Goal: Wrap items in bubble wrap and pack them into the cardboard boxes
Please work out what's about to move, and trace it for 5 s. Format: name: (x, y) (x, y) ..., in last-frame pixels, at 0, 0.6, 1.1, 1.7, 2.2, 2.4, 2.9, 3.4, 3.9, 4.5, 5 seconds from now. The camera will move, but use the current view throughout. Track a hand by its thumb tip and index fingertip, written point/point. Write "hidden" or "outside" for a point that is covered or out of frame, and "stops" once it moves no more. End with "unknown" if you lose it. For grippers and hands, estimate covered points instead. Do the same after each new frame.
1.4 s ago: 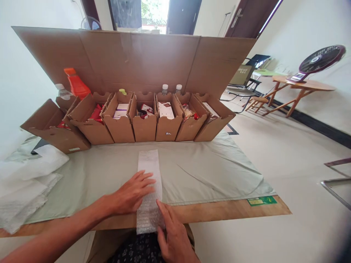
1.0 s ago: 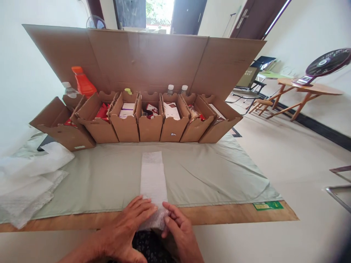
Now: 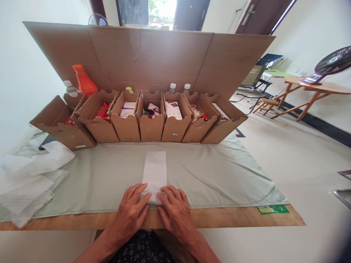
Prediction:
bubble wrap sheet: (155, 178) (157, 181) (157, 186) (151, 194) (151, 191) (156, 191) (172, 176) (210, 152) (190, 105) (181, 112) (178, 113)
left hand: (143, 201)/(151, 194) (148, 188)/(152, 184) (150, 186)/(150, 179) (149, 193)/(151, 186) (152, 191)/(151, 187) (152, 187)/(153, 184) (165, 171)/(164, 169) (175, 129)/(182, 117) (172, 131)/(180, 128) stops
right hand: (163, 204)/(157, 195) (166, 201)/(160, 192) (164, 200)/(160, 186) (156, 207)/(154, 195) (159, 205)/(154, 191) (163, 200)/(158, 193) (178, 182)/(173, 177) (215, 156)/(212, 151) (199, 112)/(190, 110) (189, 115)/(181, 121) (182, 119)/(177, 116)

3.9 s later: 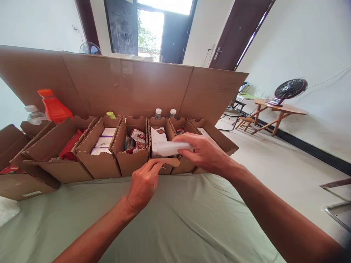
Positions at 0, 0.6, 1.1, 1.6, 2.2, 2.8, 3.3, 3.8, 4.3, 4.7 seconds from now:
bubble wrap sheet: (170, 149) (160, 151) (157, 150) outside stops
cardboard box with white carton: (163, 152) (160, 150) (161, 150) (162, 149) (197, 222) (211, 238) (159, 242) (143, 262) stops
cardboard box with snack packet: (186, 139) (186, 139) (186, 139) (186, 139) (186, 139) (186, 139) (186, 139) (186, 139) (181, 151) (159, 149)
left hand: (154, 168)/(163, 163) (156, 165)/(164, 163) (156, 166)/(163, 163) (156, 165)/(163, 161) (135, 209)/(133, 189) (161, 248)/(163, 206) outside/(103, 238) (109, 254)/(102, 221) (118, 202)/(115, 191) (115, 224)/(114, 200)
right hand: (183, 149)/(173, 145) (173, 149)/(164, 154) (165, 152)/(160, 146) (166, 161)/(164, 156) outside outside/(240, 259) outside/(207, 244) (199, 172)/(195, 156) (171, 146)/(174, 142) (143, 142)/(146, 141)

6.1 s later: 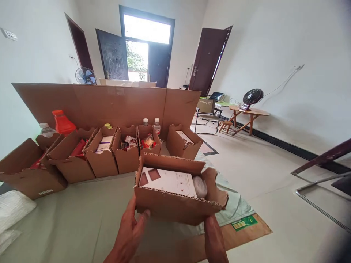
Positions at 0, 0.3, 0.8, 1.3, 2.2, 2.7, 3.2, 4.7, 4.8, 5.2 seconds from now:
cardboard box with white carton: (177, 191) (190, 188) (184, 165) (172, 148) (159, 143) stops
bubble wrap sheet: (15, 207) (15, 207) (15, 207) (15, 207) (15, 207) (23, 197) (61, 197) (147, 229) (145, 229) (118, 235)
left hand: (147, 206)/(143, 187) (165, 184)/(160, 170) (176, 184)/(168, 171) (169, 172)/(164, 163) (118, 245)/(125, 226) (21, 204)/(10, 203) (65, 219)/(74, 215) (120, 212)/(123, 198) (116, 214)/(120, 201) (86, 230)/(92, 219)
right hand: (208, 212)/(200, 196) (206, 225)/(212, 210) (192, 195)/(193, 192) (176, 166)/(179, 170) (156, 194)/(155, 192) unknown

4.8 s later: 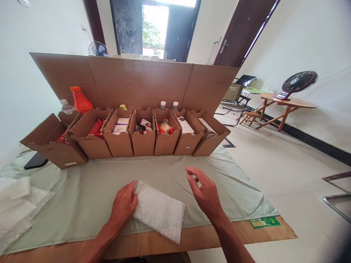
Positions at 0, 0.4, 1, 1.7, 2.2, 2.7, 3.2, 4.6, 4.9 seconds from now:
cardboard box with snack packet: (166, 134) (167, 136) (211, 186) (178, 153) stops
bubble wrap sheet: (158, 211) (134, 212) (125, 213) (125, 213) (131, 210) (129, 199) (129, 214) (141, 220) (141, 217)
left hand: (132, 194)/(136, 183) (107, 203)/(110, 194) (156, 194)/(154, 171) (151, 177)/(148, 161) (105, 209)/(107, 198) (95, 202)/(100, 199) (97, 219)/(112, 205) (111, 229)/(115, 227) (116, 211)/(118, 206)
right hand: (188, 175)/(183, 169) (169, 143)/(166, 144) (245, 219)/(247, 201) (204, 175)/(206, 166) (158, 202)/(157, 198) (163, 197)/(157, 197) (160, 213)/(154, 198) (169, 222)/(163, 221) (165, 208)/(162, 207)

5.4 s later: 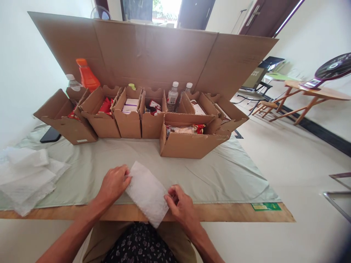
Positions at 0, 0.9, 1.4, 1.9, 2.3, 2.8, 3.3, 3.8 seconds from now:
bubble wrap sheet: (148, 194) (148, 180) (148, 179) (150, 181) (152, 181) (151, 187) (147, 188) (170, 202)
left hand: (129, 174)/(129, 175) (136, 202)/(144, 198) (138, 192)/(142, 184) (138, 196)/(142, 186) (143, 188)/(148, 184) (144, 189)/(148, 182) (147, 192)/(148, 182) (165, 209)/(172, 202)
right hand: (166, 194)/(165, 192) (163, 210)/(164, 188) (161, 205)/(153, 199) (156, 200)/(148, 195) (159, 195)/(154, 185) (160, 194)/(155, 185) (154, 195)/(151, 187) (172, 208)/(166, 192)

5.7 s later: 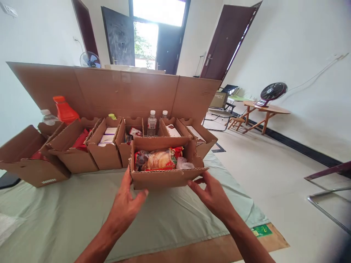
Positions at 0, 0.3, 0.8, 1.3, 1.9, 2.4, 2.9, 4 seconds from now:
cardboard box with snack packet: (164, 164) (153, 175) (149, 194) (155, 183) (178, 180) (173, 166) (160, 149) (155, 139)
left hand: (144, 186)/(133, 162) (128, 195)/(120, 170) (131, 245)/(119, 212) (141, 229)/(129, 200) (154, 181)/(146, 164) (164, 181)/(157, 164) (151, 172)/(147, 162) (138, 220)/(145, 212)
right hand: (187, 178)/(189, 173) (183, 189)/(186, 185) (176, 190)/(173, 177) (183, 185)/(183, 172) (197, 207)/(201, 189) (182, 191)/(183, 181) (166, 168)/(169, 168) (136, 147)/(135, 147)

